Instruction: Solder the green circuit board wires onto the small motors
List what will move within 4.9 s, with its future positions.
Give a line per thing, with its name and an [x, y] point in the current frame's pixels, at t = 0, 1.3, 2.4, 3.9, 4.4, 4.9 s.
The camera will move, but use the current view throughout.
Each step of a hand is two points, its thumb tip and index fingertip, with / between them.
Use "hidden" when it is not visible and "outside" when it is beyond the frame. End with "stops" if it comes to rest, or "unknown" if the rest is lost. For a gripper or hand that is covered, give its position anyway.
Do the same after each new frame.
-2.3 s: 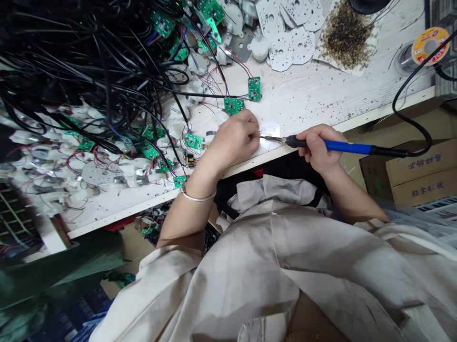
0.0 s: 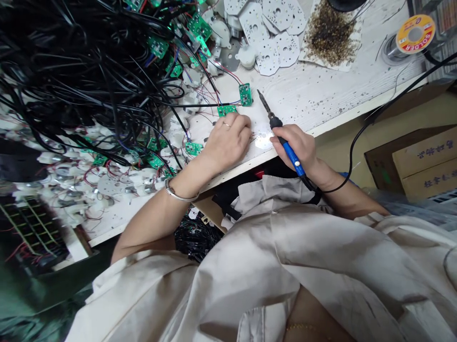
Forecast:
blue soldering iron: [287, 147] [287, 144] [324, 145] [271, 55] [284, 107] [279, 132]
white round LED plate: [262, 139] [263, 138] [266, 136] [211, 155] hidden hidden
white round LED plate: hidden hidden hidden hidden [267, 86] [257, 121]
green circuit board with wires: [227, 111] [226, 113] [226, 114] [186, 133] [192, 127] [192, 127]
left hand: [250, 135]/[249, 136] [252, 137]/[253, 139] [251, 136]/[253, 140] [207, 155]/[203, 153] [204, 142]/[206, 141] [226, 130]/[230, 129]
right hand: [274, 143]/[270, 130] [276, 148]/[271, 132] [304, 132]/[292, 135] [262, 69]/[253, 50] [279, 106]/[266, 95] [272, 134]/[263, 121]

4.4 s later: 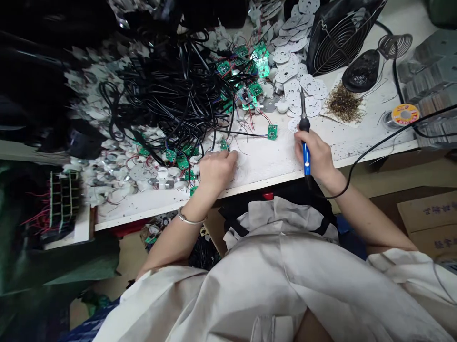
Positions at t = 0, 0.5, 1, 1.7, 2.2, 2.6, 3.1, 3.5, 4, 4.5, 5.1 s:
blue soldering iron: [305, 143] [298, 160] [385, 151] [381, 143] [351, 168] [337, 167] [332, 167] [334, 167] stops
white round LED plate: [294, 126] [282, 149] [285, 152] stops
left hand: [234, 157]/[234, 156] [255, 151]/[257, 151] [269, 155]/[267, 157] [276, 157]/[277, 159] [275, 159]/[276, 160] stops
right hand: [301, 141]/[293, 132] [292, 161]/[287, 149] [382, 130]/[374, 123] [380, 124]/[370, 121] [341, 152]/[326, 154] [325, 155]/[312, 159] [319, 155]/[307, 159] [322, 155]/[309, 158] [322, 155]/[309, 158] [323, 156]/[309, 158] [329, 157]/[316, 155]

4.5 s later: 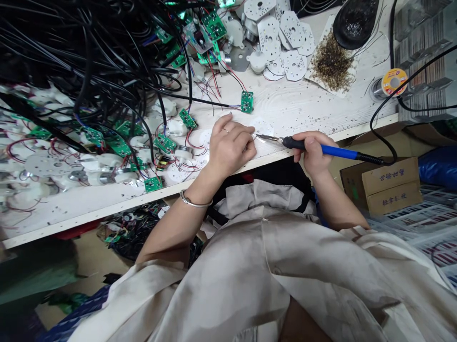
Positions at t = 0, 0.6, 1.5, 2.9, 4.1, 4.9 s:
blue soldering iron: [319, 148] [321, 149] [286, 147] [329, 152] [331, 150] [290, 153]
left hand: [248, 141]/[250, 143] [250, 142]/[251, 143] [238, 154]/[237, 156] [254, 150]/[255, 155] [253, 150]/[254, 154] [241, 145]/[239, 138]
right hand: [307, 136]/[290, 138] [314, 137]/[299, 135] [274, 147]/[269, 132] [321, 138]/[297, 135] [319, 135]/[298, 140] [277, 149]/[274, 132]

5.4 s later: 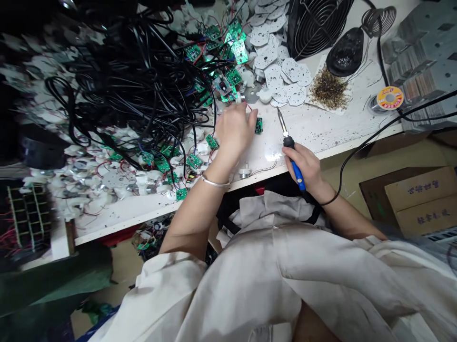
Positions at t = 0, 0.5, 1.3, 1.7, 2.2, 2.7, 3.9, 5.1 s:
blue soldering iron: [293, 161] [282, 146] [322, 162] [324, 159] [321, 157] [321, 157] [295, 161] [333, 154]
left hand: [254, 110]/[249, 114] [258, 144]/[256, 147] [262, 156]/[263, 160] [260, 157]/[265, 159] [260, 157]/[264, 160] [260, 156]/[263, 160] [265, 161]/[266, 160] [265, 155]/[268, 160]
right hand: [287, 158]/[280, 149] [279, 152]/[271, 132] [310, 148]/[298, 144] [308, 146]/[294, 153] [303, 146]/[291, 152] [303, 147]/[292, 153] [283, 161]/[278, 151] [317, 142]/[298, 149]

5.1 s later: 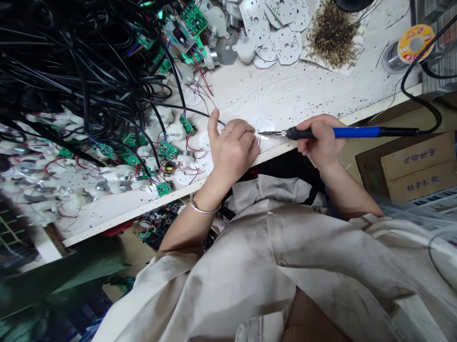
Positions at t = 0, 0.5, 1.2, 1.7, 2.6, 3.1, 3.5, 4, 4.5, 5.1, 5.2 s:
blue soldering iron: [336, 132] [329, 132] [333, 132] [328, 135] [329, 135] [323, 130] [292, 81] [282, 121] [283, 129] [276, 135] [275, 129]
white round LED plate: [264, 128] [264, 128] [264, 128] [264, 128] [269, 129] [218, 151] [216, 157] [224, 152] hidden hidden hidden
green circuit board with wires: hidden hidden hidden hidden hidden hidden hidden [193, 34] [203, 66] [213, 99] [213, 102]
left hand: [253, 136]/[257, 142] [252, 136]/[256, 142] [253, 134]/[254, 142] [254, 134]/[255, 142] [252, 147]/[250, 144] [195, 163]/[200, 159] [198, 167]/[198, 157] [201, 77]/[209, 92] [227, 111]/[232, 113] [241, 122]/[243, 126] [240, 121]/[241, 125]
right hand: [317, 117]/[293, 128] [306, 119]/[287, 130] [315, 118]/[291, 127] [306, 123]/[289, 133] [325, 119]/[306, 115] [313, 124]/[312, 106] [288, 76]/[274, 64] [278, 120]/[267, 110] [276, 122]/[268, 110] [263, 135]/[255, 125] [267, 131]/[255, 121]

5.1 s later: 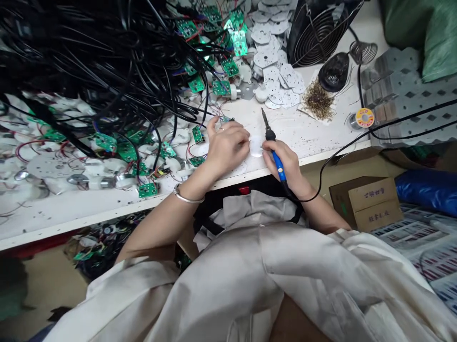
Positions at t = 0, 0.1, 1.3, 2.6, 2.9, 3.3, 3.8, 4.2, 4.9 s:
blue soldering iron: [276, 157] [276, 152] [256, 151] [292, 166] [291, 166] [295, 166] [265, 162] [300, 164] [298, 162]
white round LED plate: [256, 145] [256, 146] [236, 163] [252, 147] [252, 147] [252, 147] [248, 148] [252, 148] [252, 148]
left hand: [247, 143]/[247, 146] [247, 142]/[246, 145] [232, 140]/[236, 143] [238, 148]/[238, 153] [238, 149]/[238, 153] [238, 149]/[238, 153] [241, 148]/[241, 151] [242, 150]/[241, 154] [241, 149]/[241, 155]
right hand: [266, 155]/[260, 146] [269, 153]/[261, 143] [255, 151]/[245, 136] [279, 150]/[267, 156] [278, 150]/[267, 157] [283, 149]/[271, 153] [254, 157]/[249, 146] [288, 148]/[275, 151] [284, 147]/[273, 153]

